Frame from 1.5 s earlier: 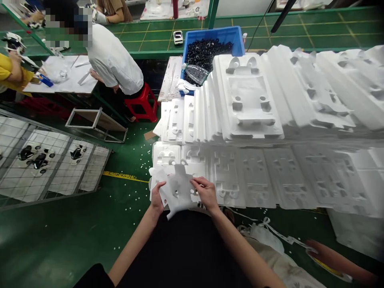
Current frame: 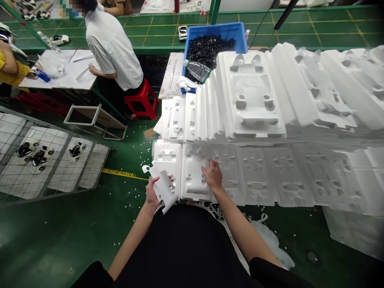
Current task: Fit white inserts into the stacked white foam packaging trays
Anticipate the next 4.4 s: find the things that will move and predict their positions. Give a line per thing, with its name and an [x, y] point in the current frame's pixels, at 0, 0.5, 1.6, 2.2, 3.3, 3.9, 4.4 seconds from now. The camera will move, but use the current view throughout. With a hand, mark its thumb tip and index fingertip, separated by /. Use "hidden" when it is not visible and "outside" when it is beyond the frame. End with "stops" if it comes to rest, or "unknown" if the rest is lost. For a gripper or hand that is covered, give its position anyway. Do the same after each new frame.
bunch of white die-cut inserts: [163, 187] [165, 189] [138, 195] [140, 195] [137, 195] [143, 178] [140, 179]
left hand: [160, 177]/[165, 171] [159, 176]/[166, 169] [132, 184]/[140, 178] [134, 184]/[142, 178] [135, 183]/[140, 180] [148, 173]/[151, 169] [144, 172]/[148, 169]
right hand: [202, 166]/[204, 164] [171, 179]/[174, 172] [167, 166]/[170, 169] [172, 168]/[174, 170] [179, 170]/[179, 166] [195, 171]/[209, 164] [199, 171]/[211, 167]

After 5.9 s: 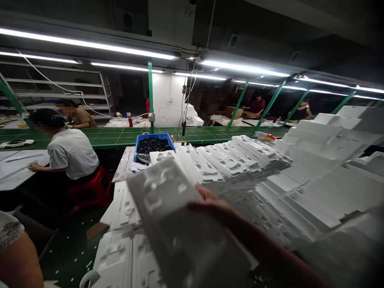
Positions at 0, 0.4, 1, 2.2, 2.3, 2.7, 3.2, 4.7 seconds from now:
white die-cut insert sheet: [183, 224] [199, 180] [208, 153] stops
white foam tray: [186, 228] [200, 185] [209, 156] stops
white die-cut insert sheet: hidden hidden hidden outside outside [195, 246] [192, 261] [191, 268]

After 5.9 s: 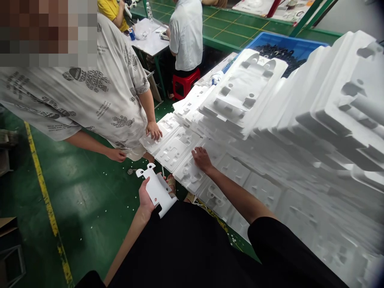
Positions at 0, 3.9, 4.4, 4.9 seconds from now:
bunch of white die-cut inserts: [158, 191] [217, 286] [253, 281] [279, 279]
white die-cut insert sheet: [193, 167] hidden outside outside
white foam tray: [193, 169] hidden outside outside
left hand: [151, 177]/[160, 173] [210, 266]/[214, 238] [268, 268]/[264, 254] [292, 267]/[292, 264]

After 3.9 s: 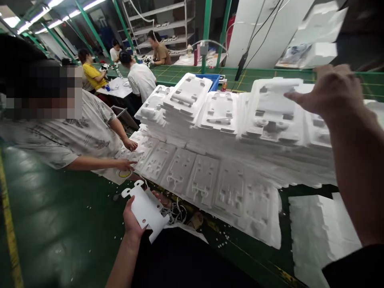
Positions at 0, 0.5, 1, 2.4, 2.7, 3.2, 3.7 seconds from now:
bunch of white die-cut inserts: [147, 211] [179, 210] [198, 206] [228, 222] [216, 209] [212, 197] [203, 203]
white die-cut insert sheet: hidden hidden hidden [241, 217] [230, 208] [239, 198] [234, 185]
left hand: [138, 195]/[149, 187] [184, 196]/[190, 195] [202, 194]/[209, 196] [225, 203]/[228, 201] [219, 197]/[221, 195] [212, 187]/[217, 187] [202, 190]/[206, 189]

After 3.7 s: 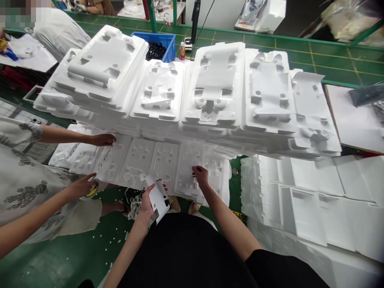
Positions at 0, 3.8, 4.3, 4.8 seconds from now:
right hand: [192, 166]/[193, 168] [195, 183]/[195, 184] stops

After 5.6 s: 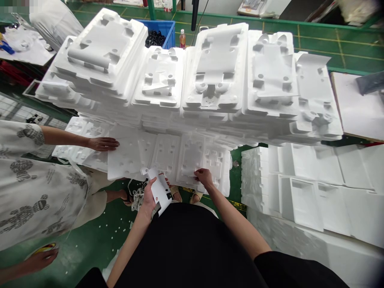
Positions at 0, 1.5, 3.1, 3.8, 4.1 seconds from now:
right hand: [195, 173]/[195, 173] [196, 172]/[195, 173] [197, 172]/[196, 172] [186, 165]/[189, 155] [183, 160]/[188, 150]

